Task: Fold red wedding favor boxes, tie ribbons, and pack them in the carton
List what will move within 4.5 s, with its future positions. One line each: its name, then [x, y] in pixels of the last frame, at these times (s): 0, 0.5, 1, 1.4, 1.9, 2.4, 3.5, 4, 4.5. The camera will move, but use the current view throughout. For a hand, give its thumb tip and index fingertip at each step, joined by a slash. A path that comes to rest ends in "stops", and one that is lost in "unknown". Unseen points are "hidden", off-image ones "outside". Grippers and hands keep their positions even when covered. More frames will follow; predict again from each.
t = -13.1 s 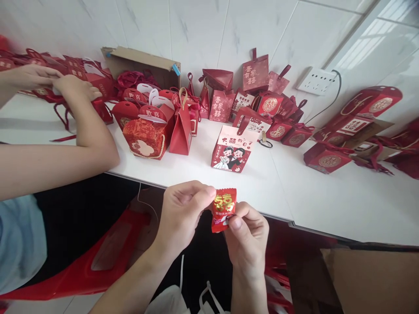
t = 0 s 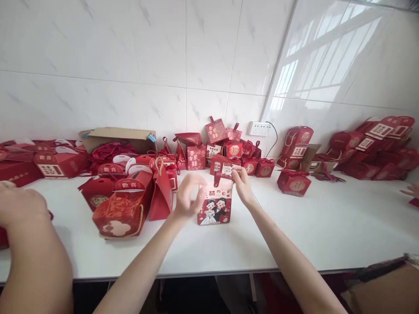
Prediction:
left hand: [205, 191]/[205, 191] [219, 184]/[205, 182] [216, 183]/[213, 182] [215, 183]/[220, 181] [213, 185]/[220, 181] [214, 186]/[220, 181] [196, 178]/[205, 182] [199, 180]/[208, 183] [207, 180]/[209, 183]
right hand: [233, 170]/[235, 173] [240, 174]/[236, 185] [222, 182]/[219, 180] [221, 183]/[218, 184] stops

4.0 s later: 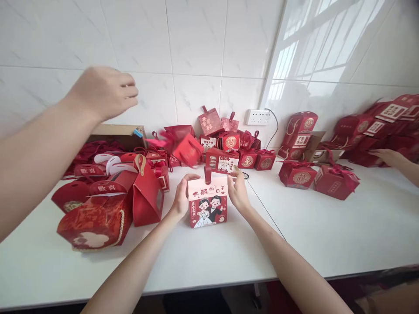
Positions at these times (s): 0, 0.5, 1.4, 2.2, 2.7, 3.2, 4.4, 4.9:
red favor box with cartoon bride and groom: [208, 204] [208, 206] [208, 209] [210, 204] [210, 203] [209, 204] [217, 183] [214, 186]
left hand: [187, 177]/[199, 179] [197, 177]/[200, 179] [208, 184]/[205, 182] [208, 183]/[207, 185] [198, 182]/[204, 180] [195, 182]/[200, 180] [194, 187]/[201, 174] [185, 189]/[199, 171]
right hand: [229, 176]/[231, 175] [222, 187]/[224, 175] [216, 184]/[219, 177] [215, 183]/[219, 179] [240, 168]/[243, 175] [232, 174]/[234, 178] [230, 180]/[228, 170] [223, 199]/[219, 179]

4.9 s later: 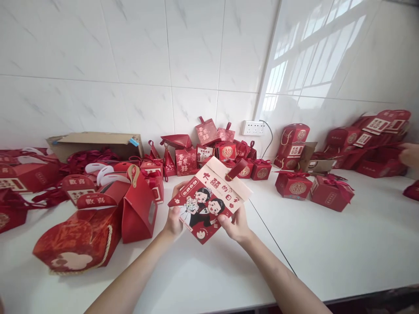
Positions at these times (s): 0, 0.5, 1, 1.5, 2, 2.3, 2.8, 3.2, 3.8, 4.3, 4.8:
red favor box with cartoon bride and groom: [209, 200] [213, 206] [220, 196] [216, 201] [218, 200] [218, 201] [217, 202] [222, 203] [220, 201] [222, 196] [220, 198]
left hand: [179, 203]/[195, 183] [215, 233]/[195, 187] [214, 219]/[218, 229] [212, 226]/[222, 243] [214, 228]/[226, 239] [213, 228]/[225, 242] [211, 227]/[222, 242] [207, 214]/[221, 216] [212, 209]/[219, 214] [207, 210]/[222, 212] [219, 225]/[223, 231]
right hand: [218, 214]/[215, 192] [244, 183]/[216, 183] [231, 187]/[230, 176] [230, 189]/[226, 184] [232, 191]/[227, 187] [232, 192]/[227, 186] [232, 191]/[227, 186] [265, 174]/[258, 179] [242, 176]/[246, 176] [255, 178]/[243, 174] [242, 188]/[243, 174]

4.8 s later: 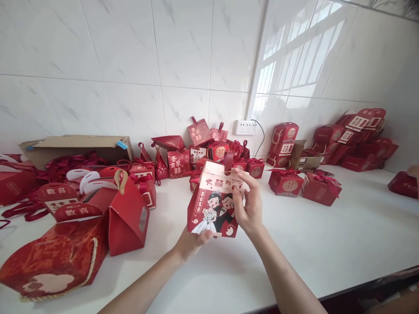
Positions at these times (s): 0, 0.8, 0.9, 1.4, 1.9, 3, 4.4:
red favor box with cartoon bride and groom: [215, 201] [220, 203] [218, 205] [215, 191] [197, 197] [237, 234] hidden
left hand: [215, 229]/[220, 234] [212, 231]/[219, 240] [214, 232]/[221, 237] [204, 219]/[214, 212] [185, 191]/[182, 181] [234, 267]/[242, 235] unknown
right hand: [237, 189]/[238, 174] [246, 189]/[256, 166] [245, 188]/[252, 167] [240, 184]/[247, 172] [213, 192]/[213, 194] [268, 203]/[259, 212] unknown

